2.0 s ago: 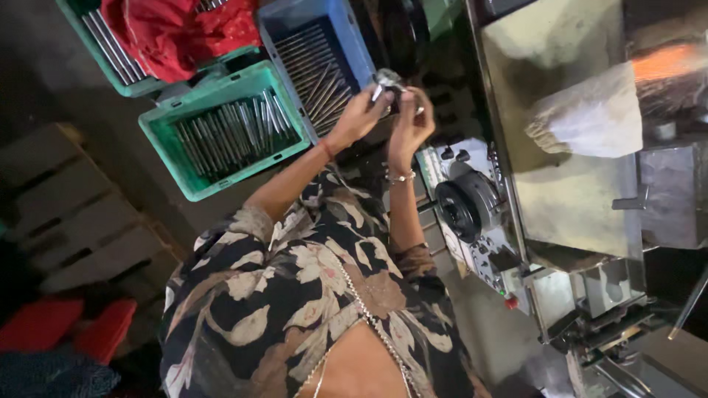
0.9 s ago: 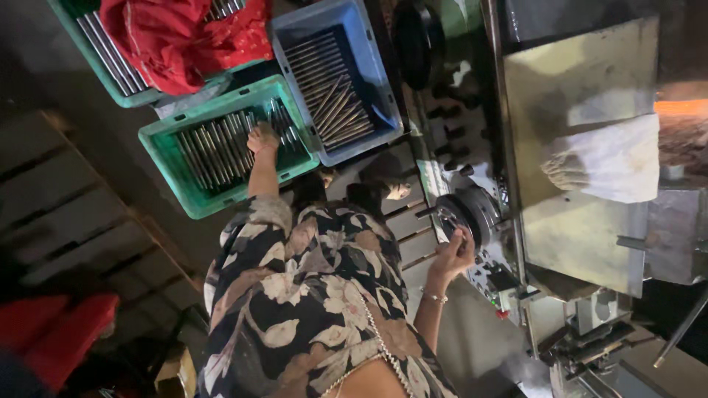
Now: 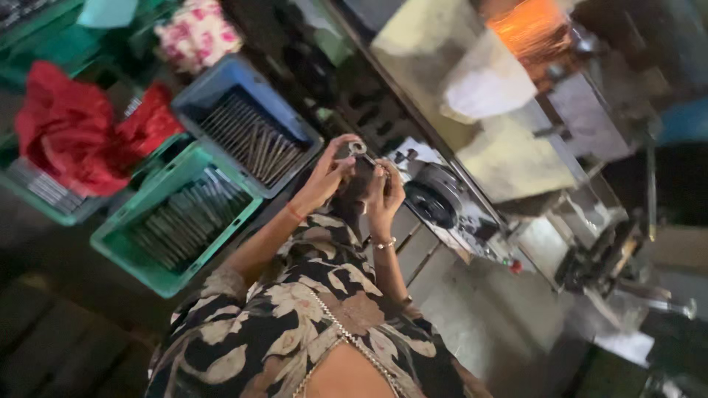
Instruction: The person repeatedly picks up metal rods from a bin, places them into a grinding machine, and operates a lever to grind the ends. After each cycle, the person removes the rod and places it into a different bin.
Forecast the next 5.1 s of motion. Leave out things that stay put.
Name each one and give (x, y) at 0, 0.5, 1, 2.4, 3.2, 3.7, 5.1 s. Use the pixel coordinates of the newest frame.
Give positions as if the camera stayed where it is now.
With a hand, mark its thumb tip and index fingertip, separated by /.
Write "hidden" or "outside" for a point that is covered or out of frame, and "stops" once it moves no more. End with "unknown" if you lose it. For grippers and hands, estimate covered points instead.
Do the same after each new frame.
steel rod: (348, 155) (362, 188) (344, 182) (381, 170) (510, 66) (512, 40) (523, 14)
steel rod: hidden hidden hidden hidden hidden (533, 3) (517, 10)
metal ring clamp with screw: (361, 150) (367, 187) (378, 153) (413, 151) (538, 32) hidden outside
long steel machine lever: (652, 193) (652, 193) (652, 193) (652, 193) (653, 173) (628, 184) (636, 183)
left hand: (354, 161)/(355, 142) (369, 200)/(375, 179) (391, 162)/(385, 159) (423, 161)/(414, 159) (553, 24)/(539, 28) (547, 1)/outside outside
right hand: (381, 169)/(379, 162) (390, 176)/(381, 195) (388, 178)/(398, 173) (418, 186)/(407, 192) (657, 200)/(647, 211) (639, 219)/(619, 234) (642, 225)/(626, 234)

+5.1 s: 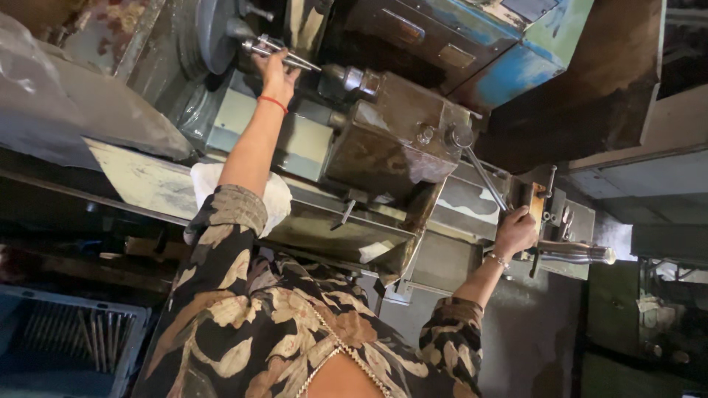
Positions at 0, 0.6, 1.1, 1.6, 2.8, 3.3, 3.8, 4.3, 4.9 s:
steel rod: (279, 57) (276, 55) (208, 133) (113, 262) (32, 359) (76, 350) (119, 335) hidden hidden
metal ring clamp with screw: (265, 42) (262, 34) (249, 38) hidden hidden hidden hidden hidden hidden
metal ring clamp with screw: (250, 46) (246, 40) (201, 104) (114, 260) (17, 357) (30, 344) (147, 322) (241, 335) (193, 333)
long steel machine lever: (487, 180) (496, 194) stops
left hand: (290, 39)/(263, 26) (281, 28)/(262, 25) (231, 121)/(220, 138) (133, 254)/(108, 262) (33, 323)/(45, 351) (58, 327)/(81, 327) (125, 332)/(125, 331) (75, 368)/(67, 382) outside/(31, 393)
right hand: (525, 202)/(519, 213) (528, 242)/(505, 243) (413, 290)/(405, 288) (303, 250)/(298, 247) (53, 325)/(51, 328) (42, 338)/(44, 326) (187, 312)/(187, 302) (266, 325)/(266, 319) (221, 330)/(223, 318)

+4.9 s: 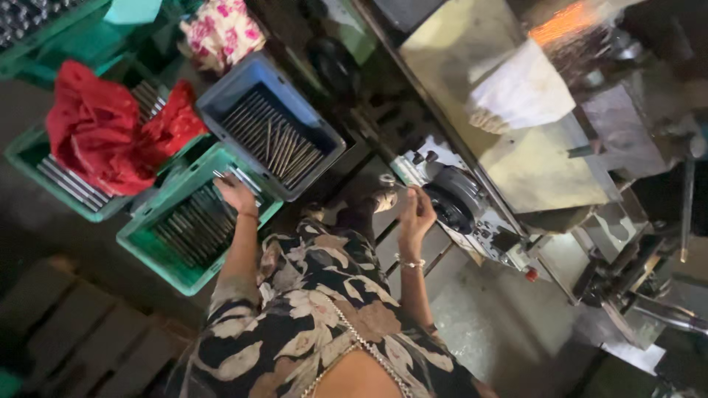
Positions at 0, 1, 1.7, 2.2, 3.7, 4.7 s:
steel rod: (232, 184) (402, 183) (386, 194) (414, 201) (407, 206) (475, 96)
metal ring clamp with screw: (391, 181) (380, 165) (388, 149) (394, 175) (408, 172) (431, 98)
left hand: (216, 162)/(224, 162) (391, 182)/(385, 156) (401, 156)/(391, 157) (413, 187)/(404, 181) (417, 178)/(408, 178) (437, 112)/(437, 94)
right hand: (410, 192)/(408, 186) (405, 160)/(397, 175) (403, 178)/(413, 173) (404, 203)/(424, 201) (414, 209)/(404, 220) (567, 189)/(564, 197)

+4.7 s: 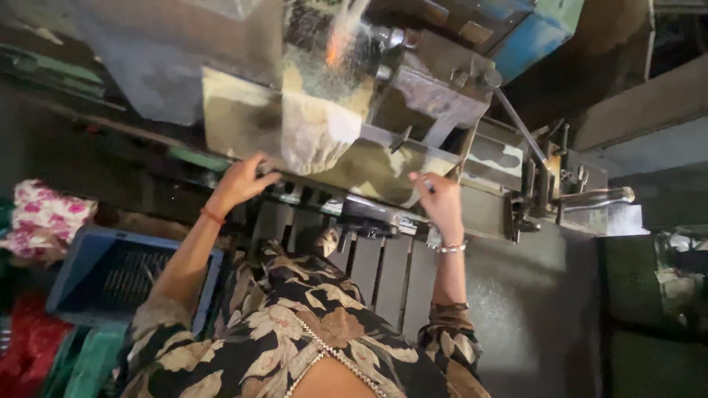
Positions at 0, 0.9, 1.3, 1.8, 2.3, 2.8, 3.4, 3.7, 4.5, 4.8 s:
steel rod: hidden hidden hidden (336, 31) (354, 23) (330, 31) (328, 36) (353, 20) (194, 213) (167, 238)
steel rod: (262, 170) (367, 42) (365, 41) (365, 28) outside (357, 3) (369, 2) (369, 2) hidden hidden
metal ring clamp with screw: hidden hidden hidden (315, 16) (333, 3) (308, 18) (307, 21) outside (196, 210) (169, 235)
metal ring clamp with screw: (265, 167) hidden hidden hidden (344, 6) (319, 17) (314, 12) hidden hidden hidden
left hand: (278, 175)/(270, 160) (343, 13)/(332, 12) (341, 16)/(334, 13) (341, 17)/(333, 11) (362, 5)/outside (337, 9)/(315, 5) outside/(314, 3) outside/(347, 7) (214, 198)/(206, 212) (180, 218)/(181, 233)
right hand: (414, 177)/(419, 183) (539, 145)/(533, 164) (543, 150)/(534, 167) (539, 157)/(531, 171) (550, 145)/(544, 162) (551, 145)/(545, 160) (555, 186)/(531, 191) (460, 239)/(450, 244) (281, 203)/(276, 208) (212, 212)/(209, 227)

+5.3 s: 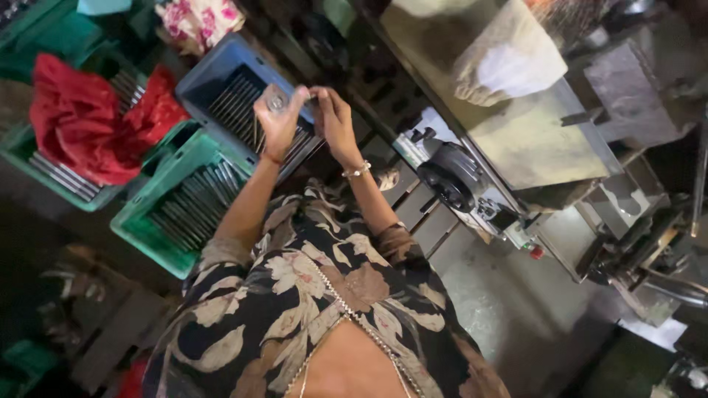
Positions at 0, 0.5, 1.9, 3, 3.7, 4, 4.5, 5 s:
steel rod: (275, 106) (261, 118) (257, 119) hidden hidden hidden hidden hidden
steel rod: hidden hidden hidden hidden (230, 169) (262, 128) (389, 134) (393, 158)
metal ring clamp with screw: (279, 103) (267, 107) (429, 173) (414, 177) (408, 180) (384, 160) (399, 133) (395, 157)
left hand: (307, 89)/(291, 106) (288, 89)/(272, 110) (280, 129)/(272, 122) (225, 161)/(227, 167) (236, 151)/(237, 156) (266, 129)/(272, 140) (399, 144)/(404, 129) (402, 176)/(404, 160)
right hand: (323, 93)/(308, 96) (308, 95)/(296, 99) (442, 185)/(446, 180) (423, 190)/(426, 185) (417, 191)/(422, 186) (398, 172)/(399, 167) (419, 155)/(421, 149) (425, 165)/(407, 179)

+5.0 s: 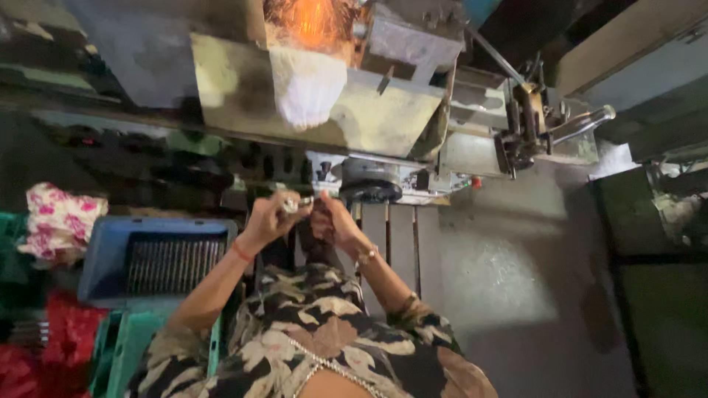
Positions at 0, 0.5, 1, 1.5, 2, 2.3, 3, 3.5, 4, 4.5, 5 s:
steel rod: (289, 207) (288, 200) (308, 203) (312, 218) (301, 211) (297, 210) (315, 39) (319, 33) (317, 24) outside (318, 4)
metal ring clamp with screw: (294, 205) (294, 190) (313, 199) (320, 204) (307, 199) (307, 178) (303, 5) outside outside outside outside
long steel machine lever: (497, 56) (497, 56) (497, 56) (497, 56) (497, 56) (497, 56) (492, 52) (486, 64) (486, 70) (489, 64) (490, 66)
left hand: (307, 214)/(298, 201) (310, 195)/(305, 196) (332, 201)/(324, 199) (333, 204)/(329, 204) (325, 198)/(316, 201) (316, 179)/(312, 182) outside outside outside outside outside
right hand: (325, 192)/(320, 212) (318, 205)/(325, 203) (338, 208)/(340, 204) (340, 237)/(338, 239) (333, 222)/(330, 232) (326, 201)/(333, 205) (528, 61)/(526, 74) (520, 78)/(516, 97) (522, 89)/(517, 107) (530, 77)/(526, 93) (531, 76)/(526, 95)

